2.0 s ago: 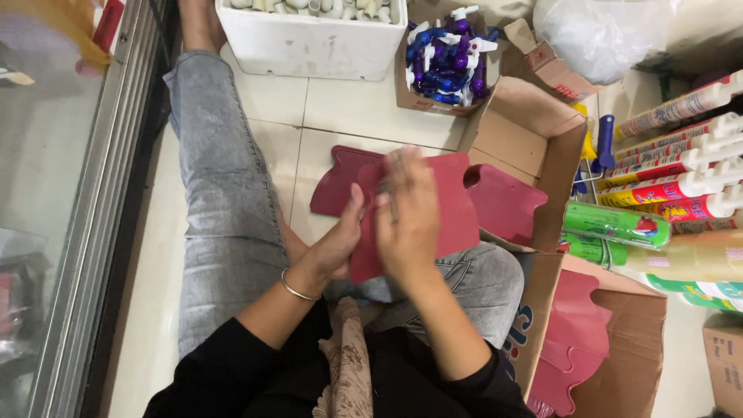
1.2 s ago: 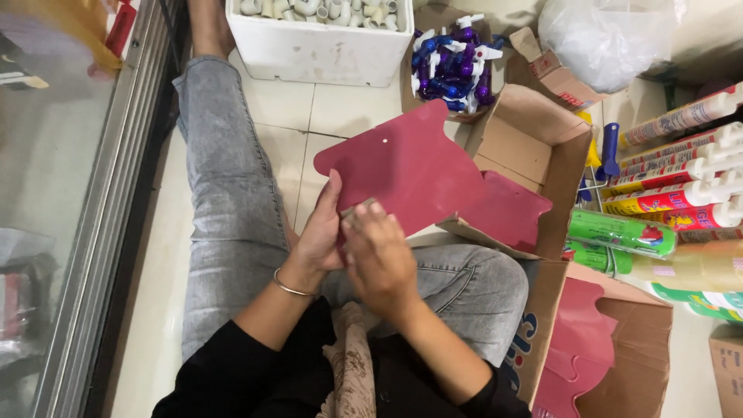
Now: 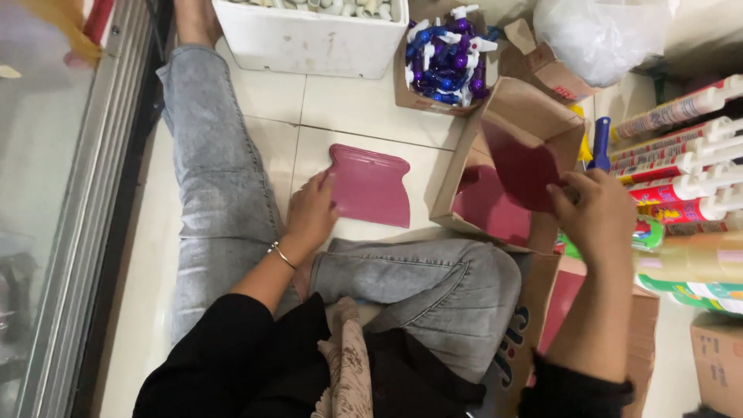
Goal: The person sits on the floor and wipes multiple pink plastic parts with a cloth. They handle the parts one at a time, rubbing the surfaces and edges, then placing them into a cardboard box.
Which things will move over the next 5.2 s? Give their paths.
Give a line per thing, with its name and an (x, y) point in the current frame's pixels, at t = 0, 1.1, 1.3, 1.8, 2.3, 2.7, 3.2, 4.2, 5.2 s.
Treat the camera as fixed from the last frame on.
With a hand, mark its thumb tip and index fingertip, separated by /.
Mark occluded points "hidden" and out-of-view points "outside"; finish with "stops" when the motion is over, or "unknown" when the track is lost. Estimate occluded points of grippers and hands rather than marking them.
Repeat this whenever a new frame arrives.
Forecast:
pink plastic scraper: (522, 166) (498, 204) (504, 201) stops
pink plastic scraper: (368, 186) (368, 186) (368, 186) (364, 184) (369, 181) (394, 195) (403, 201) (397, 184) (378, 171)
grey-beige wiping cloth: hidden hidden (445, 195) (403, 204) (411, 199) (373, 183) (397, 183) (392, 186) (434, 186)
left hand: (336, 206)/(333, 173) (343, 214)/(316, 191) (344, 214)/(316, 192) (338, 213)/(316, 189) (357, 191)/(345, 171) (373, 225)/(373, 171) (371, 237)/(378, 183) (355, 220)/(352, 177) (326, 174)/(345, 161)
right hand: (552, 189)/(561, 183) (523, 183)/(525, 174) (426, 195)/(432, 181) (395, 197)/(406, 191) (418, 171)/(424, 167) (358, 205)/(355, 172) (381, 182)/(399, 146) (380, 209)/(381, 181) (432, 199)/(431, 182)

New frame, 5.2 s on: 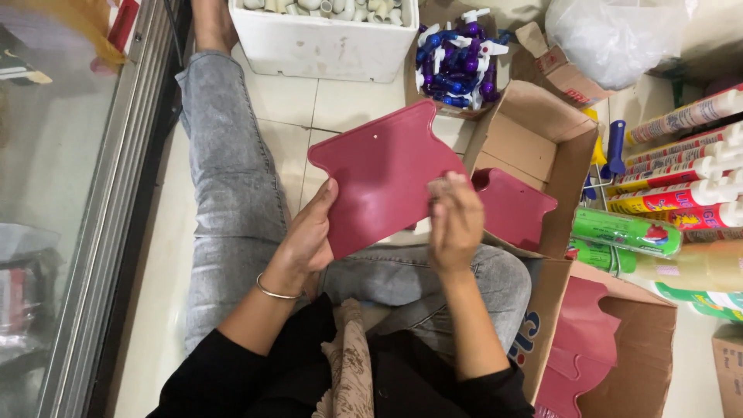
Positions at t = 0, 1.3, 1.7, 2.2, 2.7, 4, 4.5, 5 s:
pink plastic scraper: (385, 176) (398, 198) (417, 209) (425, 211) (404, 192) (433, 198) (543, 187) (517, 215)
grey-beige wiping cloth: (441, 192) (412, 194) (385, 205) (396, 205) (388, 210) (468, 241) hidden hidden
left hand: (335, 179)/(353, 166) (341, 206)/(361, 201) (362, 203)/(390, 199) (378, 203)/(404, 207) (353, 188)/(372, 187) (414, 227)/(427, 213) (346, 211)/(334, 183) (348, 219)/(327, 186)
right hand: (439, 205)/(438, 187) (410, 201)/(413, 162) (371, 218)/(380, 182) (387, 198)/(398, 163) (383, 221)/(386, 192) (486, 201)/(471, 206) (577, 193)/(582, 190) (531, 206)/(534, 195)

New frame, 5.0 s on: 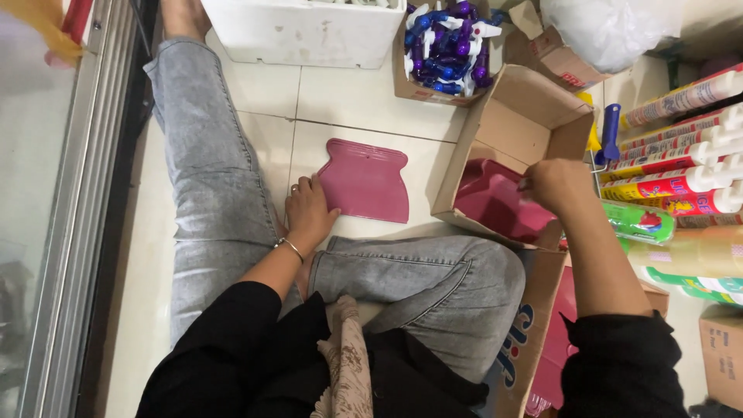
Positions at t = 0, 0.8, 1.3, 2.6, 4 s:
pink plastic scraper: (365, 181) (372, 180) (371, 190) (366, 251) (354, 281)
grey-beige wiping cloth: hidden (401, 223) (398, 220) (413, 176) (434, 193)
left hand: (337, 212)/(313, 178) (341, 218)/(318, 180) (348, 201)/(327, 190) (361, 263)/(375, 224) (358, 239)/(367, 209)
right hand: (525, 194)/(528, 182) (386, 209)/(412, 192) (382, 208)/(401, 193) (413, 174)/(417, 139) (427, 204)/(433, 171)

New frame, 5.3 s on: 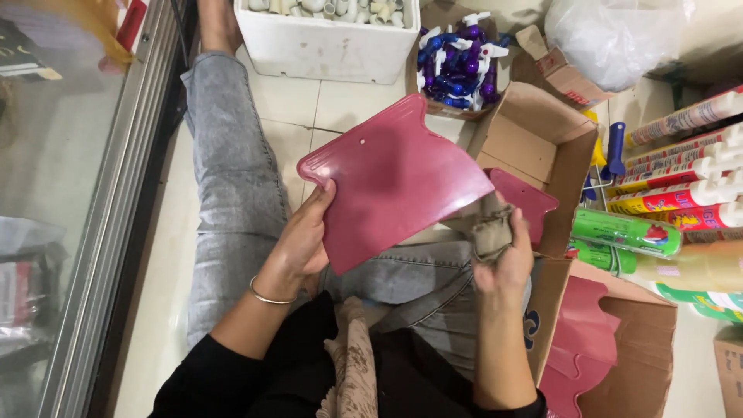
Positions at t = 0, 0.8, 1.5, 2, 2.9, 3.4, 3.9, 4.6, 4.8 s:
pink plastic scraper: (392, 183) (398, 187) (436, 212) (418, 216) (421, 186) (393, 171) (435, 212) (534, 208) (514, 212)
grey-beige wiping cloth: (490, 230) (454, 219) (392, 209) (461, 185) (383, 212) (450, 202) (471, 258) hidden hidden
left hand: (335, 175)/(352, 165) (372, 192)/(379, 181) (376, 206)/(415, 224) (361, 227)/(386, 245) (363, 189)/(403, 200) (327, 172)/(363, 173) (414, 255)/(429, 227) (352, 215)/(349, 191) (354, 215)/(349, 195)
right hand: (515, 212)/(501, 203) (428, 211)/(434, 199) (387, 230)/(395, 172) (469, 180)/(480, 145) (375, 240)/(375, 211) (438, 221)/(441, 200) (471, 213)/(465, 215) (563, 199)/(563, 200) (539, 205)/(539, 195)

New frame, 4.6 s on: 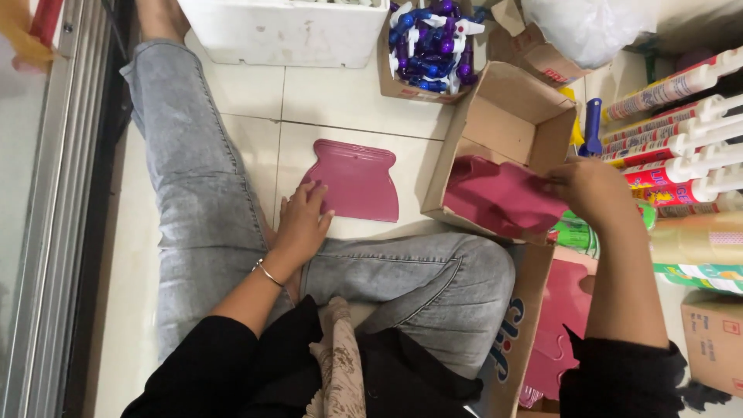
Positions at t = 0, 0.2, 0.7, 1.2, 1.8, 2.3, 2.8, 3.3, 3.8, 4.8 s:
pink plastic scraper: (518, 195) (498, 198) (489, 197) (499, 197) stops
pink plastic scraper: (353, 181) (353, 181) (353, 181) (366, 178) (364, 177) (365, 175) (402, 202) (398, 218) (365, 213) (383, 223)
grey-beige wiping cloth: hidden hidden hidden (403, 216) (406, 213) (404, 213) (357, 193) (349, 200) (417, 196) (396, 173)
left hand: (331, 213)/(326, 187) (333, 213)/(327, 191) (332, 214)/(326, 194) (343, 199)/(311, 175) (334, 190)/(310, 172) (335, 185)/(311, 168) (368, 220)/(365, 161) (369, 233)/(369, 198) (344, 230)/(340, 186) (355, 249)/(362, 197)
right hand: (547, 185)/(546, 186) (522, 190)/(522, 180) (496, 192)/(497, 165) (403, 190)/(401, 188) (402, 189)/(402, 186) (401, 188)/(401, 185) (360, 195)/(355, 160) (334, 211)/(341, 170) (414, 205)/(419, 177) (394, 182)/(399, 142)

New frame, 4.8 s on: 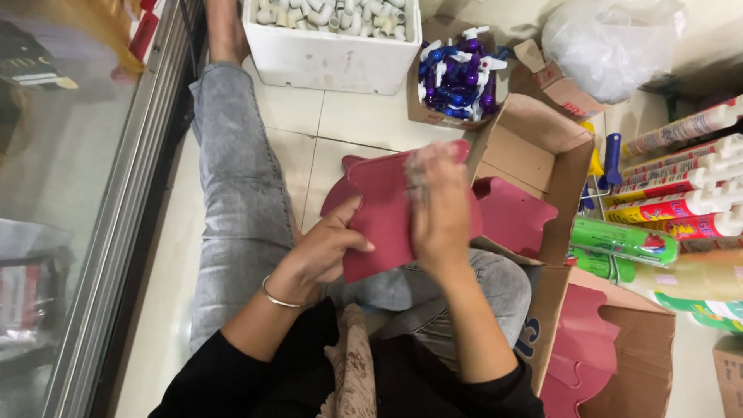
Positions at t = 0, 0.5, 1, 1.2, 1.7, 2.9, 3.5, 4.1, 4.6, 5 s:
pink plastic scraper: (406, 209) (411, 187) (404, 177) (401, 173) (392, 176) (409, 221) (417, 225) (433, 231) (412, 204) (393, 200)
grey-beige wiping cloth: (417, 181) (361, 210) (365, 227) (377, 226) (460, 236) (427, 201) (427, 194) (367, 192) (395, 207) (455, 193)
left hand: (375, 250)/(385, 204) (353, 172)/(372, 199) (339, 177)/(351, 171) (341, 167)/(355, 151) (332, 169)/(344, 155) (358, 221)/(389, 228) (363, 230)/(392, 244) (351, 193)/(382, 197) (354, 189)/(392, 198) (344, 179)/(381, 187)
right hand: (415, 189)/(421, 154) (350, 241)/(347, 214) (388, 247)/(383, 221) (380, 256)/(364, 234) (489, 214)/(472, 207) (424, 209)/(434, 172) (421, 198)/(432, 166) (358, 224)/(351, 197) (388, 232)/(392, 202) (457, 202)/(459, 178)

